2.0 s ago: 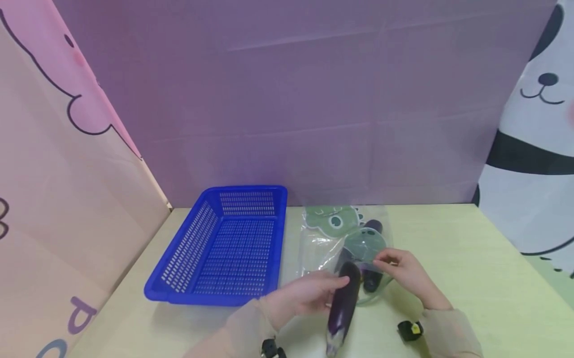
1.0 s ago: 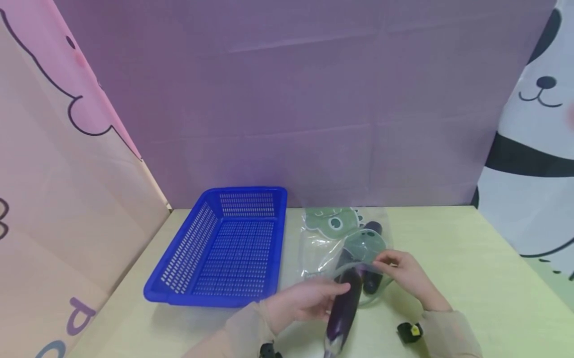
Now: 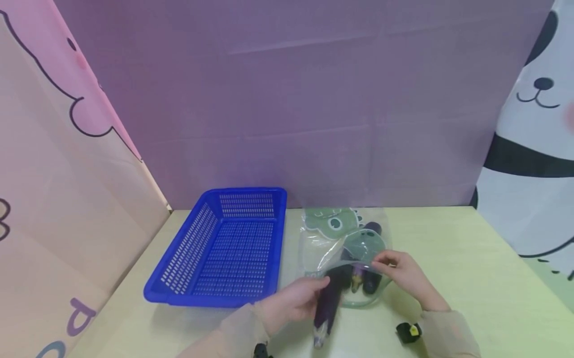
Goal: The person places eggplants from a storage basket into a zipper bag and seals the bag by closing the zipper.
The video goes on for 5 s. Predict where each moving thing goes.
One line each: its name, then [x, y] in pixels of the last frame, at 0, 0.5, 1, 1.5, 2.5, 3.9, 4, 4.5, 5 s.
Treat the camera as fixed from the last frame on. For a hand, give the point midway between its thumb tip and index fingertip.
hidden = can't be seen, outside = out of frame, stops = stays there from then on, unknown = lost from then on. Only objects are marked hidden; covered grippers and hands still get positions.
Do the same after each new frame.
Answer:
purple eggplant: [329, 301] [327, 296] [330, 291] [332, 283] [332, 272] [328, 262] [328, 259] [325, 250] [324, 242]
left hand: [336, 281] [331, 276] [331, 275] [335, 273] [336, 268] [333, 260] [332, 259] [331, 252] [327, 245]

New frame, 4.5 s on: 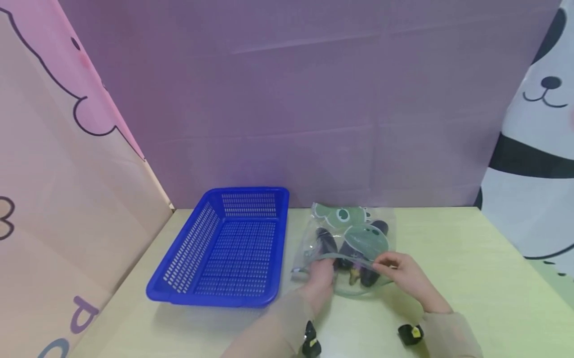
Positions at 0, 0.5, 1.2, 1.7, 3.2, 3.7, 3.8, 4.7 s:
purple eggplant: [327, 250] [327, 242] [330, 238] [333, 237] hidden [333, 238] stops
left hand: [334, 252] [330, 245] [335, 241] [335, 239] unknown

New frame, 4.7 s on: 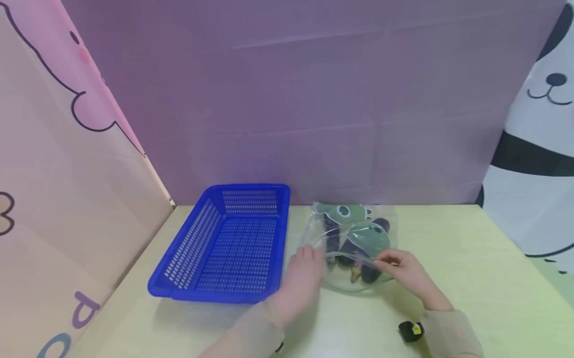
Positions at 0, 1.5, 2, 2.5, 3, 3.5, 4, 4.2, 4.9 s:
clear zipper bag with green dinosaur print: [349, 245] [356, 244] [354, 246] [354, 245] [357, 241] [360, 236] [361, 235] [361, 234] [357, 237]
left hand: [316, 264] [311, 259] [309, 258] [309, 257] [308, 255] [305, 258] [320, 249] stops
right hand: [375, 262] [394, 250] [397, 276] [405, 286] [418, 261] [428, 259] [436, 246] [435, 248] [382, 246]

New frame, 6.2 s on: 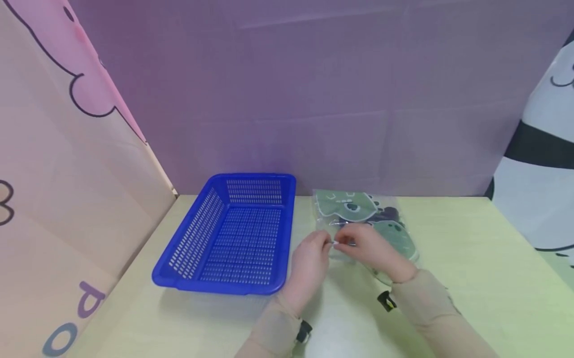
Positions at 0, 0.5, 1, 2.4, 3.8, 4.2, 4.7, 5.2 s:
left hand: [332, 244] [330, 248] [328, 250] [339, 256] [335, 265] [331, 268] [327, 272] [325, 274]
right hand: [336, 246] [335, 248] [347, 249] [364, 256] [393, 270] [401, 271] [412, 274] [425, 275]

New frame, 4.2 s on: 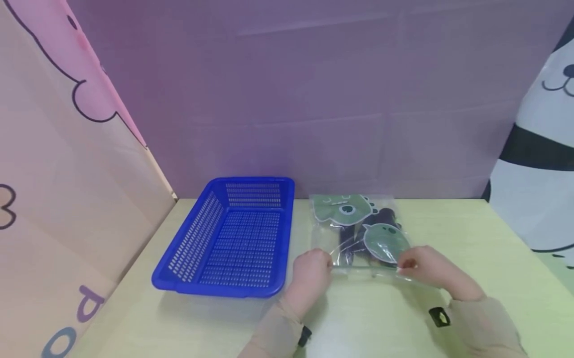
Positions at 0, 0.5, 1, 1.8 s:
right hand: [399, 273] [410, 276] [422, 277] [432, 280]

